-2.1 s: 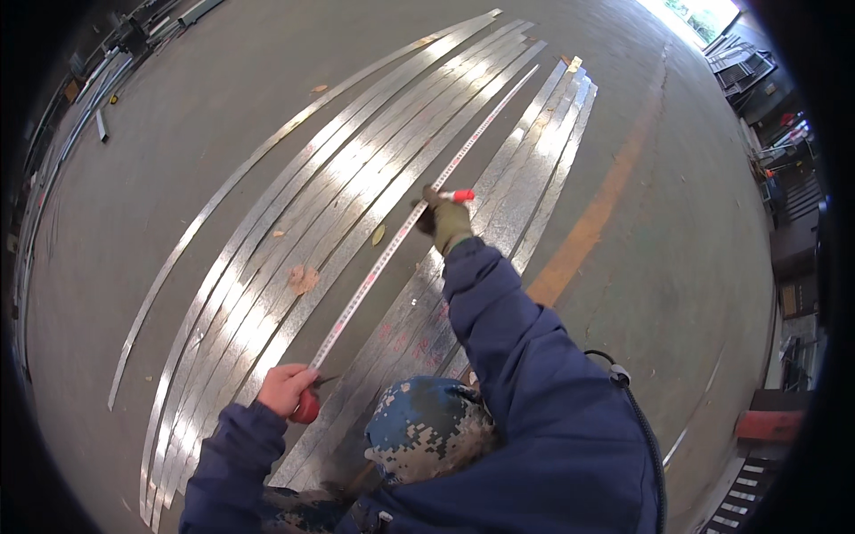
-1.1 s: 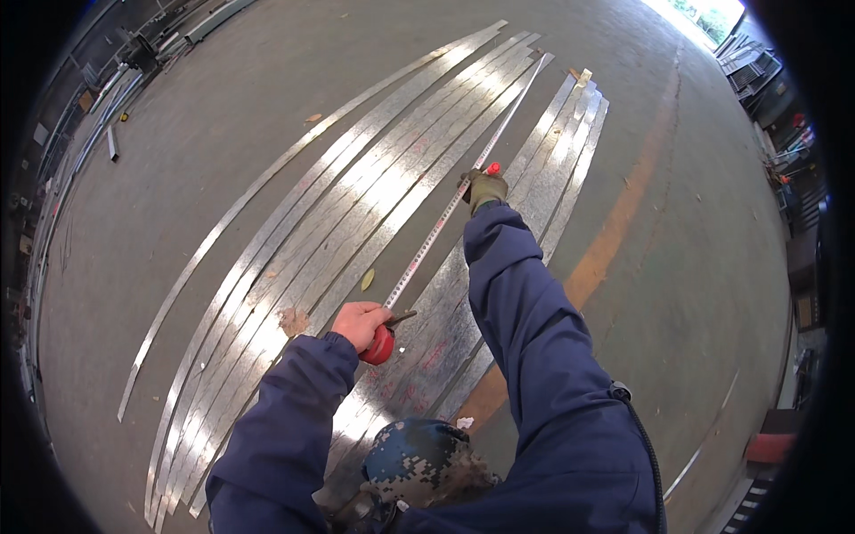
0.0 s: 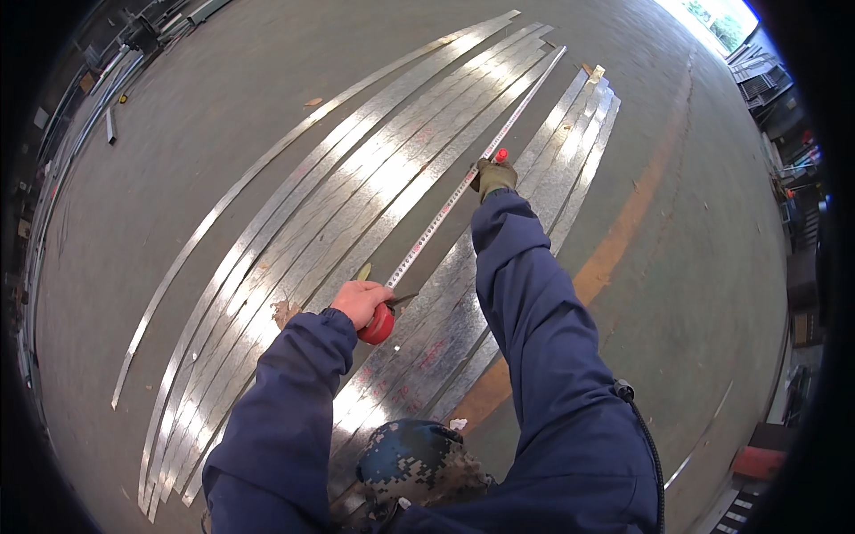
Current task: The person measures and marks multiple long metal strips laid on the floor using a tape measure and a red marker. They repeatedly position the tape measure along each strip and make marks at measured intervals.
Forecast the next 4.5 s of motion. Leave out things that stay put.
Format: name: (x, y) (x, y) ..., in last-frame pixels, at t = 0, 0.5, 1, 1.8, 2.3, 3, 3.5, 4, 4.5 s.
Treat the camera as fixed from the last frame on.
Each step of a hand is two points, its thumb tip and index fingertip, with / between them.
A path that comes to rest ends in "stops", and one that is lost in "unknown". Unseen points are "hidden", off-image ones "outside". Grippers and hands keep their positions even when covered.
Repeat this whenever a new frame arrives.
red tape measure: (378, 324) (367, 333) (267, 434) (225, 483) (191, 511) (195, 504) (196, 507) (206, 504) (295, 470)
red and white marker: (500, 156) (492, 164) (480, 189) (262, 374) (265, 433) (293, 431) (290, 433) (270, 449) (188, 354)
left hand: (387, 292)/(388, 302) (378, 297)/(380, 307) (271, 403)/(275, 412) (215, 468)/(221, 474) (194, 495)/(200, 498) (197, 497)/(200, 497) (197, 497)/(199, 499) (214, 490)/(213, 485) (300, 454)/(306, 455)
right hand: (477, 157)/(485, 156) (476, 159)/(481, 161) (453, 188)/(462, 179) (253, 381)/(242, 368) (260, 424)/(240, 417) (291, 418)/(263, 414) (290, 422)/(262, 417) (263, 440)/(243, 424) (182, 348)/(178, 323)

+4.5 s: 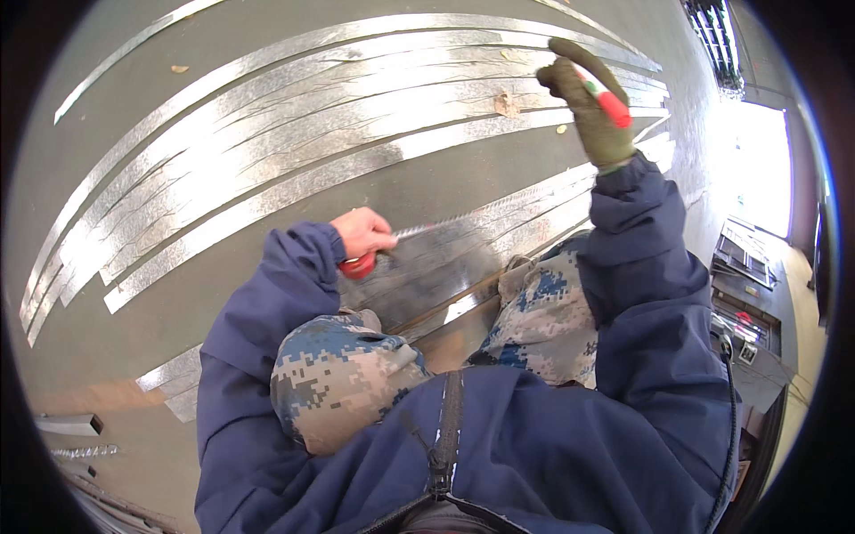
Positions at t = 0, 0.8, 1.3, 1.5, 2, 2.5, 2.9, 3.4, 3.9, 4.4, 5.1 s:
red tape measure: (358, 264) (298, 343) hidden hidden hidden hidden (273, 349) (268, 351) hidden hidden (298, 278)
red and white marker: (603, 97) (500, 124) (492, 127) (495, 126) (502, 124) (510, 122) (466, 135) (464, 193) (488, 177) (492, 180) (560, 225)
long metal strip: (434, 139) (434, 139) (434, 139) (434, 139) (434, 139) (434, 139) (420, 134) (418, 196) (439, 186) (432, 197) (430, 189)
left hand: (389, 242)/(382, 247) (335, 315)/(329, 316) (327, 305)/(323, 305) (327, 306)/(323, 306) (324, 306)/(319, 304) (319, 307)/(315, 303) (318, 305)/(317, 303) (306, 311)/(307, 307) (312, 322)/(312, 303) (311, 317)/(306, 307) (338, 250)/(332, 269)
right hand: (550, 70)/(544, 48) (471, 121)/(470, 120) (465, 123)/(463, 122) (468, 120)/(466, 121) (475, 120)/(471, 121) (486, 111)/(483, 103) (463, 125)/(456, 103) (465, 188)/(454, 161) (489, 172)/(486, 139) (487, 178)/(495, 145) (562, 211)/(572, 210)

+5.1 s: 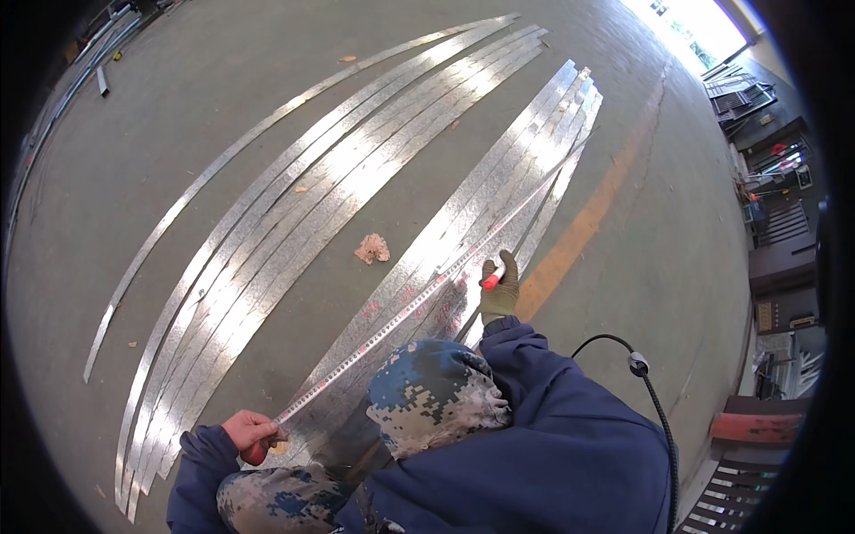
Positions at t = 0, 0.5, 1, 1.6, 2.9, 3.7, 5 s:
red tape measure: (255, 451) (264, 442) (266, 399) (268, 392) (217, 457) (186, 484) (182, 473)
red and white marker: (494, 278) (477, 242) (454, 164) (443, 154) (319, 228) (249, 327) (269, 328)
left hand: (275, 424)/(281, 437) (278, 415)/(284, 428) (277, 362)/(283, 375) (278, 352)/(283, 368) (214, 433)/(214, 436) (179, 469)/(182, 472) (180, 468)/(183, 472)
right hand: (486, 263)/(499, 252) (457, 223)/(454, 220) (432, 160)/(430, 161) (418, 154)/(420, 155) (293, 235)/(290, 213) (238, 337)/(233, 316) (255, 339)/(252, 316)

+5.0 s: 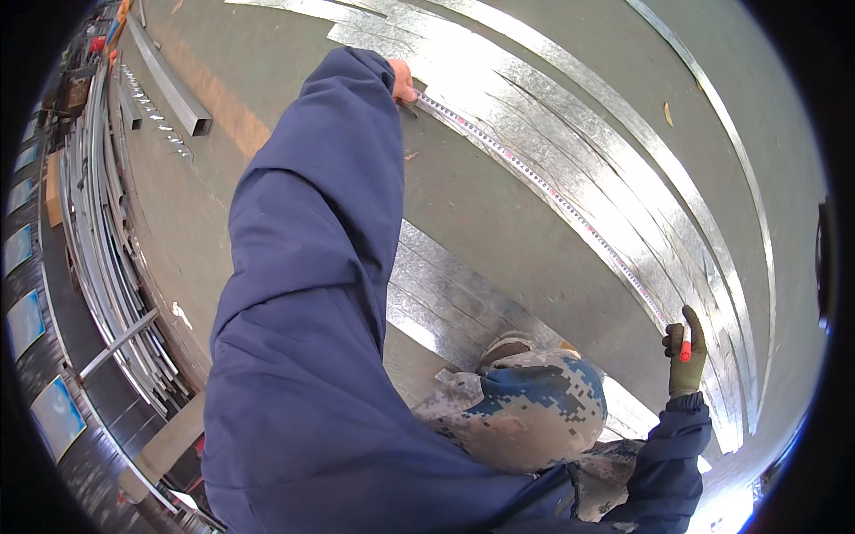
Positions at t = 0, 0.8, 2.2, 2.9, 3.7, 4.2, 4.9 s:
red tape measure: (403, 99) (407, 97) (399, 96) (401, 93) (371, 94) (342, 90) (357, 139)
red and white marker: (685, 346) (686, 342) (682, 336) (688, 344) (693, 359) (708, 380) (666, 433)
long metal strip: (621, 264) (621, 264) (621, 264) (622, 261) (616, 255) (632, 275) (640, 342)
left hand: (414, 98)/(404, 99) (417, 100)/(404, 98) (411, 97)/(398, 98) (410, 97)/(395, 96) (397, 76)/(387, 78) (370, 67)/(355, 61) (390, 130)/(386, 128)
right hand: (677, 323)/(685, 306) (677, 320)/(685, 303) (673, 317)/(681, 300) (679, 324)/(688, 307) (690, 343)/(697, 330) (708, 367)/(714, 358) (664, 419)/(669, 415)

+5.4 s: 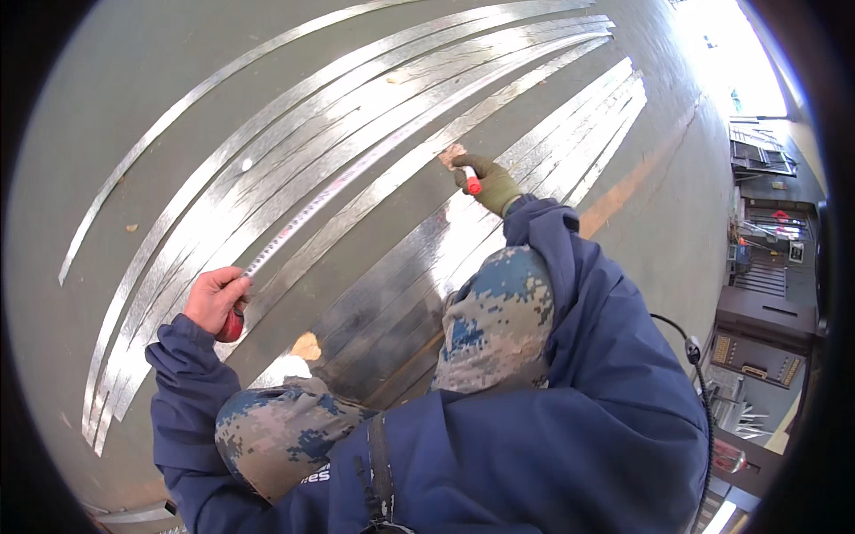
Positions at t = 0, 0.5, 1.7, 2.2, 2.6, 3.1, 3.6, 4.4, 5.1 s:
red tape measure: (230, 324) (184, 374) (215, 375) (215, 372) (216, 370) (215, 370) (209, 373) (212, 368) (248, 358)
red and white marker: (472, 180) (448, 155) (423, 151) (428, 148) (430, 146) (445, 146) (408, 150) (432, 180) (462, 182)
long metal strip: (374, 195) (374, 195) (374, 195) (374, 195) (374, 195) (374, 195) (374, 177) (382, 221) (374, 224)
left hand: (238, 285)/(243, 286) (185, 311)/(192, 315) (212, 317)/(218, 325) (214, 314)/(220, 322) (216, 313)/(222, 320) (217, 311)/(221, 318) (205, 317)/(213, 332) (216, 313)/(221, 322) (261, 316)/(263, 330)
right hand: (451, 175)/(449, 163) (417, 165)/(420, 166) (392, 157)/(394, 155) (397, 154)/(398, 151) (399, 149)/(402, 148) (414, 140)/(411, 138) (421, 166)/(390, 122) (427, 177)/(421, 150) (436, 163)/(428, 169)

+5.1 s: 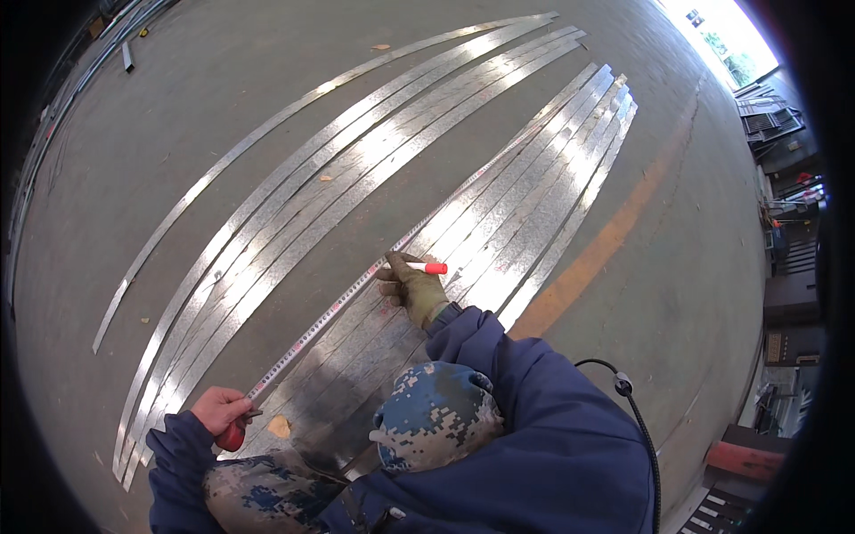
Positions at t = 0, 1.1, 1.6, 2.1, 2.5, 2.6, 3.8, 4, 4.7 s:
red tape measure: (231, 435) (236, 422) (275, 377) (286, 372) (283, 375) (278, 376) (220, 425) (214, 452) (175, 486)
red and white marker: (423, 268) (486, 148) (512, 115) (512, 115) (505, 119) (500, 121) (559, 138) (500, 118) (287, 235)
left hand: (247, 402)/(251, 412) (249, 382)/(257, 383) (287, 334)/(297, 333) (302, 323)/(311, 323) (300, 325)/(309, 327) (296, 323)/(305, 326) (226, 388)/(230, 392) (210, 420)/(213, 422) (162, 471)/(164, 471)
right hand: (391, 256)/(389, 259) (454, 135)/(454, 140) (484, 101)/(484, 110) (485, 104)/(481, 113) (478, 112)/(473, 118) (476, 112)/(473, 118) (530, 126)/(525, 128) (465, 117)/(464, 115) (266, 263)/(273, 239)

